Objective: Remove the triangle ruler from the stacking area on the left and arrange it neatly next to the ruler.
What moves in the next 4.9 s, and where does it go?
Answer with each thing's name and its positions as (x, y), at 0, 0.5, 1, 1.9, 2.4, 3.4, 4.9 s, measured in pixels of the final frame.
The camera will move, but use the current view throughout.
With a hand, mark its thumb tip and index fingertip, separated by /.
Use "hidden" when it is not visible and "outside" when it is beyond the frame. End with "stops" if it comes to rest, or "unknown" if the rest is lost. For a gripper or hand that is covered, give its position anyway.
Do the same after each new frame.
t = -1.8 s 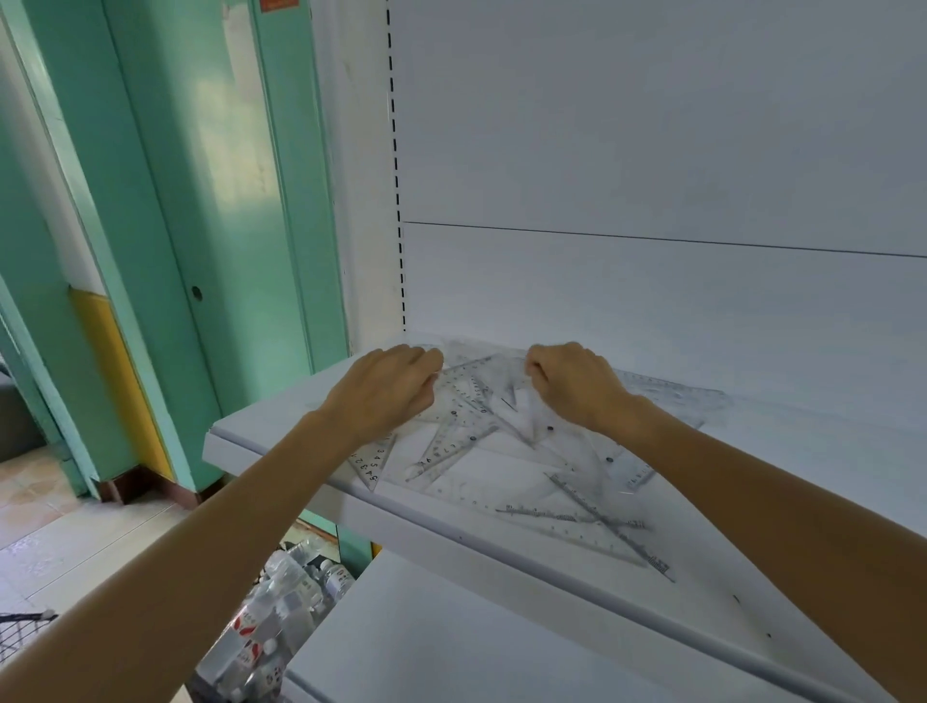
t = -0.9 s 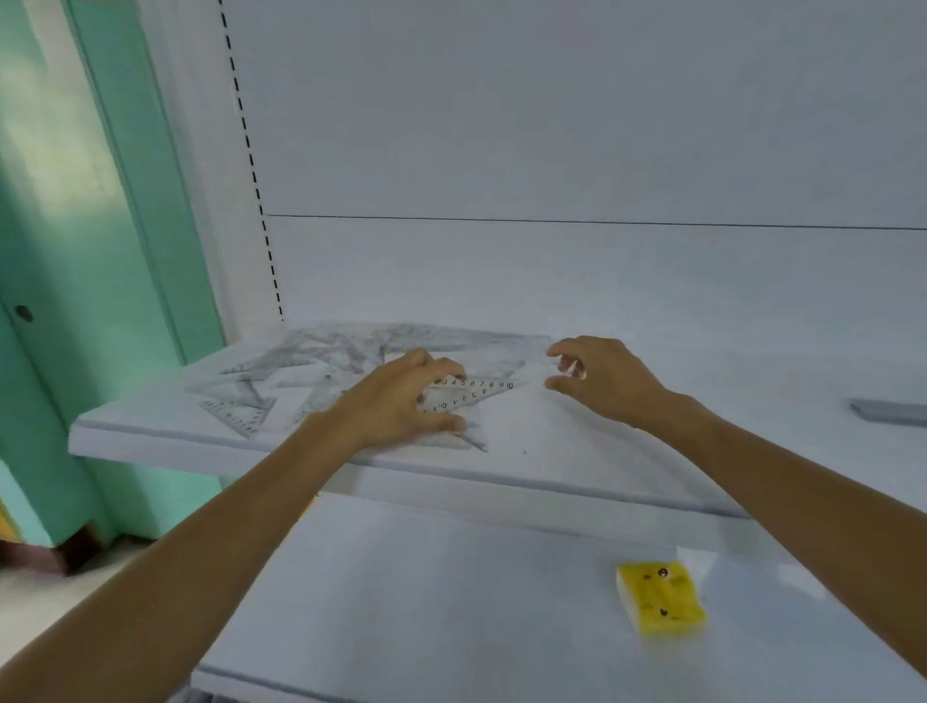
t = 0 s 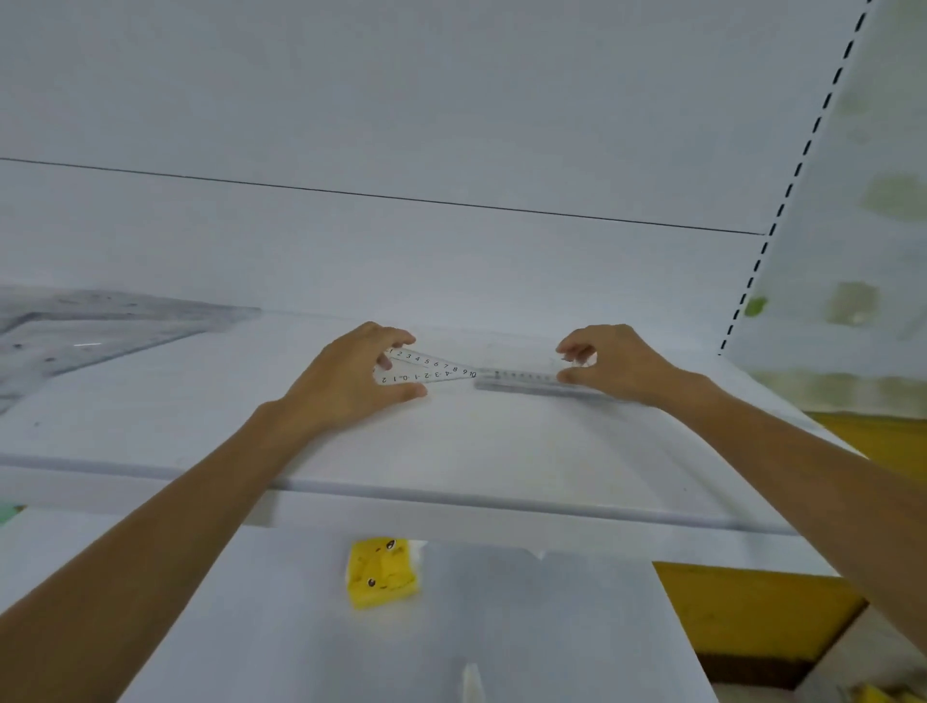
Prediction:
clear narrow triangle ruler: (417, 368) (438, 369) (432, 370) (750, 378) (782, 392) (791, 410) (811, 423)
clear straight ruler: (533, 362) (543, 376) (539, 378) (599, 388) stops
left hand: (424, 387)/(416, 340) (436, 389)/(426, 357) (431, 391)/(421, 356) (713, 385)/(689, 351) (755, 401)/(732, 374) (750, 415)/(748, 394) (559, 355)/(556, 336)
right hand: (557, 380)/(558, 355) (559, 394)/(556, 374) (557, 393)/(550, 372) (774, 457)/(755, 436) (773, 454)/(754, 431) (773, 454)/(755, 434) (656, 363)/(645, 352)

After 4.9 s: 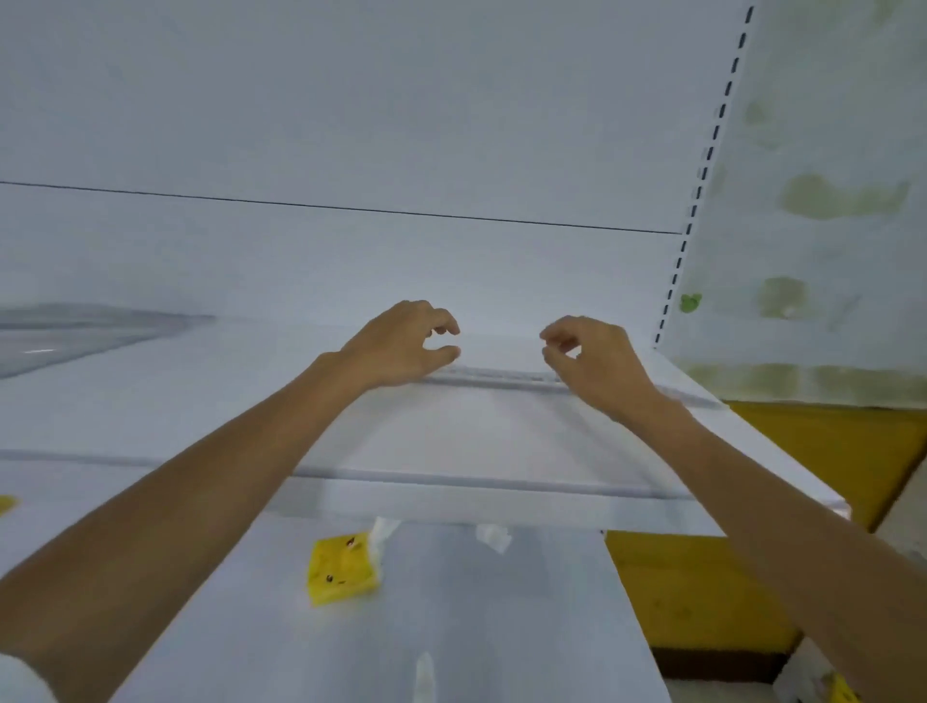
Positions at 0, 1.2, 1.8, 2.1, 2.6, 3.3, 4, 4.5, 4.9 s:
clear narrow triangle ruler: hidden hidden hidden outside outside outside outside (340, 429) (494, 376)
clear narrow triangle ruler: hidden hidden hidden outside outside outside (152, 377) (537, 449) (650, 410)
left hand: (459, 345)/(460, 329) outside outside outside outside outside outside/(13, 353) (373, 440)/(393, 391) (501, 402)/(504, 351)
right hand: (547, 350)/(541, 341) outside outside outside outside outside (117, 385)/(158, 354) (513, 454)/(550, 420) (636, 416)/(663, 389)

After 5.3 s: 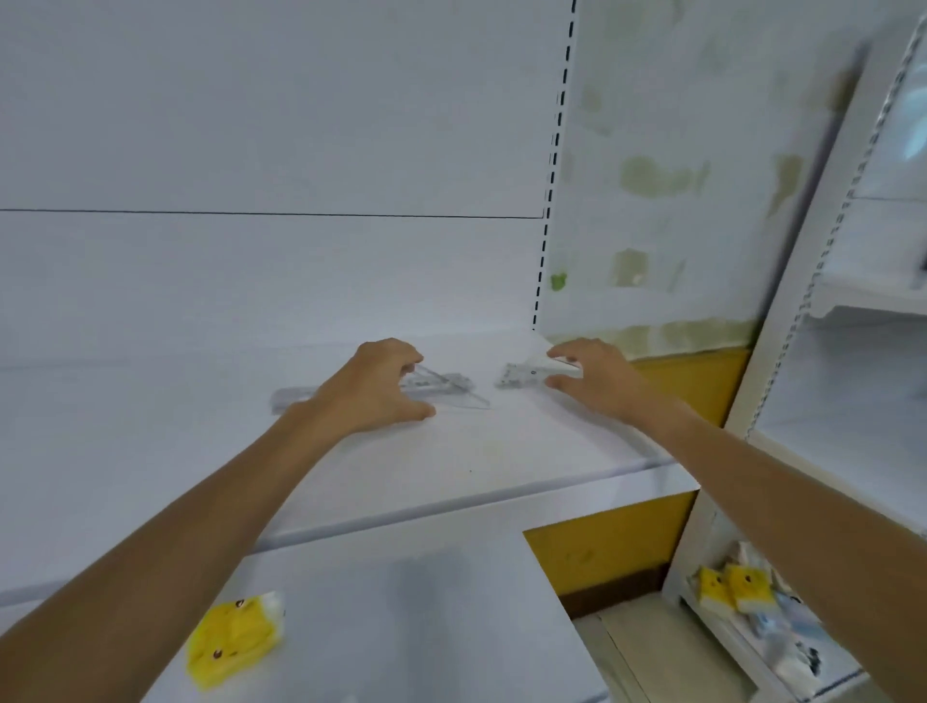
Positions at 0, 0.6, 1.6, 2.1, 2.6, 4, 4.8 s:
clear narrow triangle ruler: (436, 390) (460, 390) (533, 355) (540, 372) (527, 372) stops
left hand: (437, 408)/(421, 359) (474, 402)/(452, 365) (543, 370)/(528, 339) (541, 380)/(527, 354) (480, 361)/(468, 342) outside outside
right hand: (547, 379)/(549, 354) (529, 378)/(520, 361) (569, 426)/(550, 415) (569, 425)/(552, 414) (552, 394)/(535, 389) outside outside

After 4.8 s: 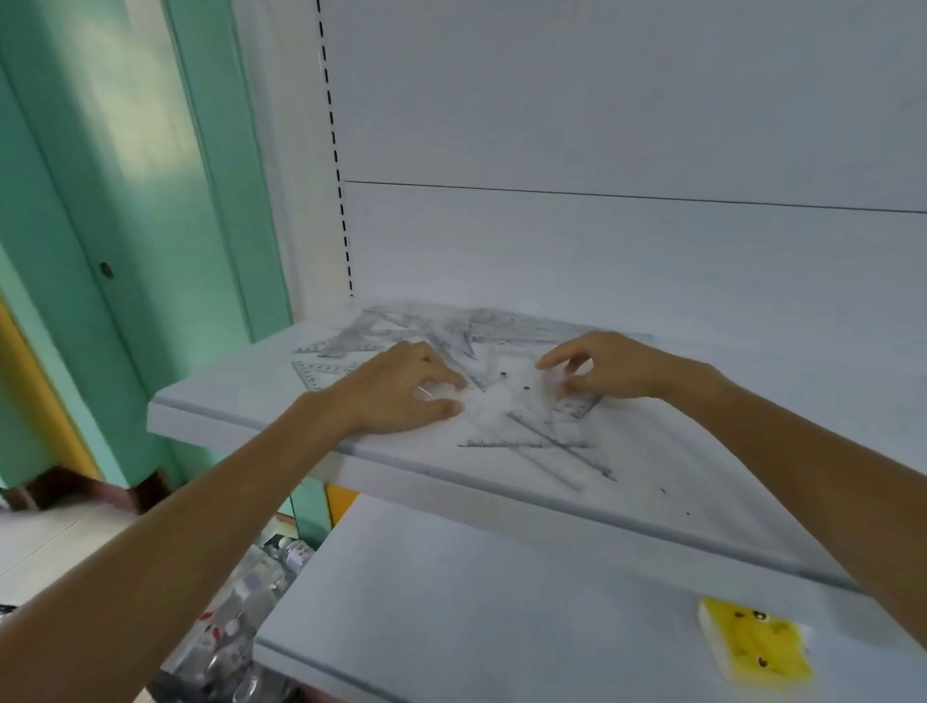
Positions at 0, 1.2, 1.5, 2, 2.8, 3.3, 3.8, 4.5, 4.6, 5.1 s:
clear straight ruler: (485, 416) (475, 393) (467, 371) (638, 380) (839, 371) (826, 382) (883, 383) outside outside outside
clear wide triangle ruler: (533, 388) (562, 377) (594, 344) (751, 389) outside (920, 442) outside stops
left hand: (462, 402)/(470, 383) (445, 395)/(436, 396) (448, 378)/(425, 372) (606, 389)/(591, 370) (823, 392)/(791, 367) (810, 402)/(784, 383) (873, 402)/(844, 382) outside outside outside
right hand: (551, 391)/(532, 368) (569, 335)/(579, 350) (618, 319)/(597, 300) (745, 356)/(743, 363) outside (920, 457)/(878, 423) outside outside outside outside

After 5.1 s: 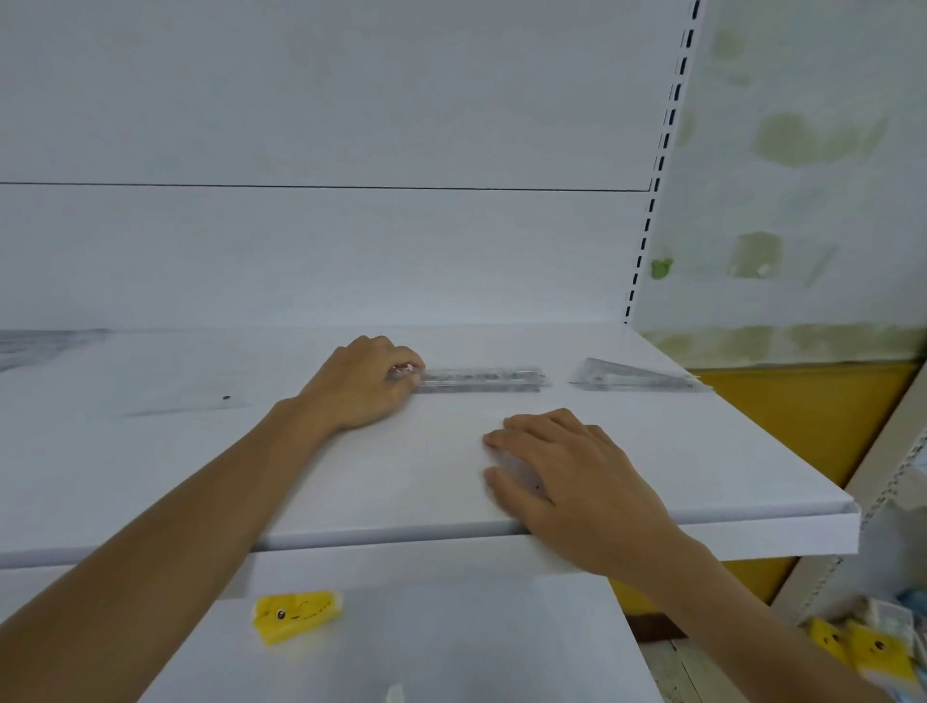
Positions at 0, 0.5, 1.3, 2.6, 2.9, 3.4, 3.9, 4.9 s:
clear straight ruler: (458, 377) (430, 377) stops
clear narrow triangle ruler: hidden hidden hidden outside outside outside outside (194, 395)
clear narrow triangle ruler: hidden hidden hidden outside outside outside outside (412, 384)
left hand: (418, 368)/(427, 363) (389, 356)/(392, 327) outside outside outside outside outside (261, 394)/(282, 360)
right hand: (500, 470)/(474, 429) (489, 459)/(483, 432) outside outside outside outside outside (401, 406)/(441, 352)

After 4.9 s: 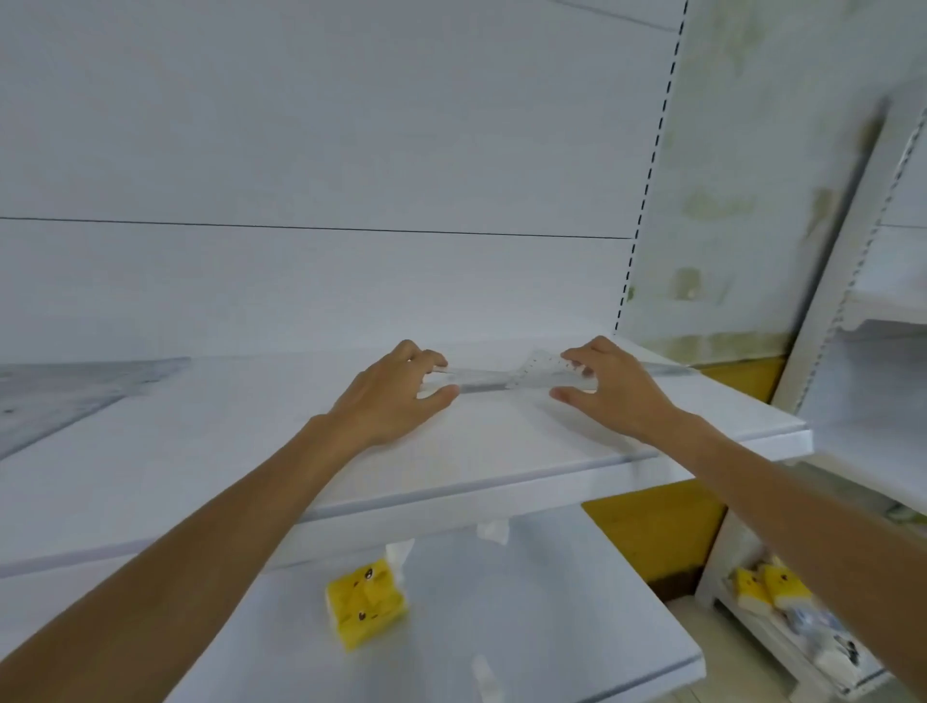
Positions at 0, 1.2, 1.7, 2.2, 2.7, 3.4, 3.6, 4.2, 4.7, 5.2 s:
clear narrow triangle ruler: (458, 378) (642, 350) (664, 330) (695, 329) (692, 358) (685, 361) hidden hidden hidden hidden
clear narrow triangle ruler: (550, 373) (639, 358) (645, 365) (645, 365) hidden hidden hidden hidden hidden hidden
left hand: (458, 384)/(450, 362) (599, 364)/(580, 352) (612, 340)/(593, 329) (652, 334)/(633, 323) (654, 364)/(638, 350) (554, 344)/(540, 327) (403, 365)/(389, 339) outside outside outside
right hand: (549, 387)/(560, 350) (646, 363)/(637, 348) (658, 356)/(645, 342) (700, 406)/(667, 389) (698, 405)/(667, 387) (612, 304)/(594, 285) (467, 252)/(443, 230) outside outside outside

